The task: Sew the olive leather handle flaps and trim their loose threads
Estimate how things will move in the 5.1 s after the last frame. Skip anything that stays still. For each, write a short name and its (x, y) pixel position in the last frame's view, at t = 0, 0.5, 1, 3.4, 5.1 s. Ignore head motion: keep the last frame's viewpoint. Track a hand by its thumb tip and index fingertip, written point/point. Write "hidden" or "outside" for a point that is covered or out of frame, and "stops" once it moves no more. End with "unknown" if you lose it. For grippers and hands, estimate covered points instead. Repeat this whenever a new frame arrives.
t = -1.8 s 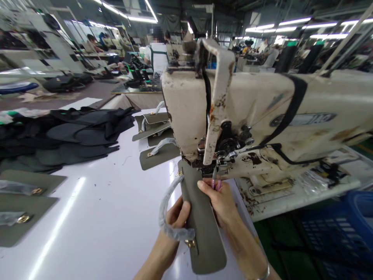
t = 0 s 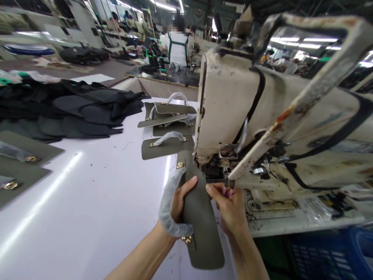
olive leather flap with wrapped handle: (197, 208) (196, 200) (198, 199) (178, 181) (189, 183)
pink thread snips: (228, 187) (224, 182) (226, 183) (217, 183) (218, 185)
right hand: (207, 185)/(206, 190) (207, 178)/(206, 184) (209, 177)/(208, 185) (202, 175)/(197, 190) (199, 181)/(201, 185)

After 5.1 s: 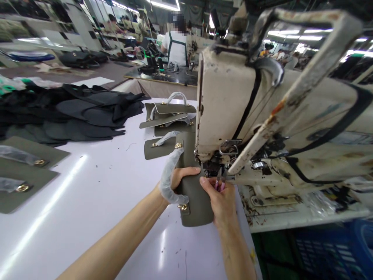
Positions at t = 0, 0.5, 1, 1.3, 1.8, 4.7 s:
olive leather flap with wrapped handle: (192, 180) (191, 179) (192, 178) (192, 178) (193, 184) (191, 160)
pink thread snips: (220, 181) (220, 180) (220, 179) (221, 180) (233, 181) (221, 186)
left hand: (201, 168)/(198, 158) (201, 166)/(194, 152) (201, 166)/(198, 155) (201, 165)/(200, 157) (201, 173)/(180, 163) (195, 151)/(196, 146)
right hand: (202, 178)/(204, 182) (201, 175)/(200, 182) (202, 175)/(200, 181) (202, 175)/(200, 178) (213, 181)/(209, 177) (207, 182)/(214, 187)

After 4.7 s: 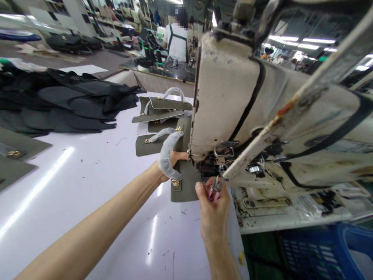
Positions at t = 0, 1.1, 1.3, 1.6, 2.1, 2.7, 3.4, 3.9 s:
olive leather flap with wrapped handle: (184, 159) (182, 152) (180, 150) (176, 149) (163, 157) (158, 195) (147, 196) (146, 190)
pink thread snips: (214, 188) (204, 189) (203, 187) (203, 186) (206, 186) (214, 191) (217, 190) (215, 187)
left hand: (189, 151)/(190, 145) (188, 142)/(193, 143) (187, 143)/(185, 142) (185, 144)/(184, 141) unknown
right hand: (200, 183)/(206, 189) (192, 179)/(191, 199) (193, 177)/(189, 195) (193, 173)/(185, 183) (193, 176)/(186, 187) (198, 183)/(194, 189) (200, 183)/(197, 193) (199, 179)/(200, 194)

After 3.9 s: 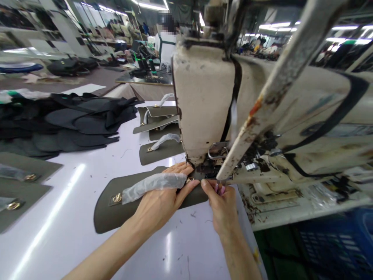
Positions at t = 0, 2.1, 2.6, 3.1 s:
olive leather flap with wrapped handle: (153, 198) (158, 178) (153, 182) (149, 213)
pink thread snips: (220, 187) (210, 186) stops
right hand: (203, 180)/(206, 195) (200, 176)/(191, 182) (198, 175)/(188, 184) (199, 175)/(190, 181)

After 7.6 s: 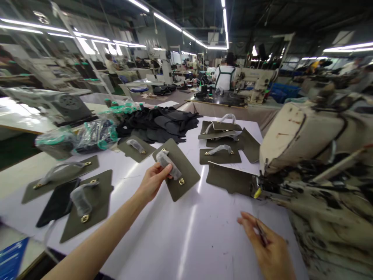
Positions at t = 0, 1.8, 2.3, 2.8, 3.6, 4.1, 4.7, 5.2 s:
olive leather flap with wrapped handle: (175, 169) (240, 164) (241, 164) (240, 162) (229, 167) (224, 172) (220, 183) (224, 191)
pink thread snips: (261, 233) hidden hidden (264, 195) (263, 196) (266, 197) (269, 201) (275, 206)
left hand: (172, 164)/(173, 164) (241, 162)/(236, 162) (240, 164)/(235, 163) (240, 163)/(235, 160) (233, 172)/(227, 172) (233, 181)/(226, 175) (233, 193)/(226, 190) (239, 199)/(231, 200)

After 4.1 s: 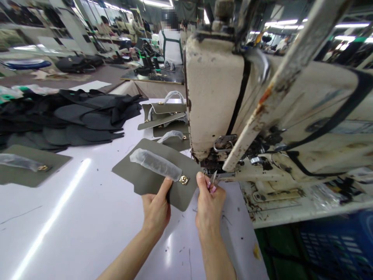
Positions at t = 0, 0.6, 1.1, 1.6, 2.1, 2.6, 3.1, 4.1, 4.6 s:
olive leather flap with wrapped handle: hidden hidden (167, 163) (167, 163) (166, 163) (158, 150) (153, 139) (171, 124) (171, 124)
olive leather flap with wrapped handle: (157, 171) (152, 189) (157, 198) (158, 195) (159, 197) (159, 197) (159, 197) (177, 190) (177, 192)
pink thread snips: (212, 183) (215, 187) (220, 190) (220, 183) (228, 200) (185, 178) (182, 178) (231, 194) (236, 196)
left hand: (174, 177)/(167, 171) (175, 191)/(170, 189) (183, 197)/(179, 197) (192, 199)/(190, 212) (175, 165)/(182, 160) (154, 159)/(159, 154) (153, 140)/(161, 138) (202, 201)/(205, 214) (202, 201)/(207, 210)
right hand: (201, 175)/(200, 191) (204, 179)/(202, 197) (207, 184)/(211, 201) (207, 176)/(208, 192) (208, 191)/(208, 192) (188, 165)/(177, 166) (185, 168)/(174, 169) (214, 190)/(208, 188) (215, 193)/(213, 186)

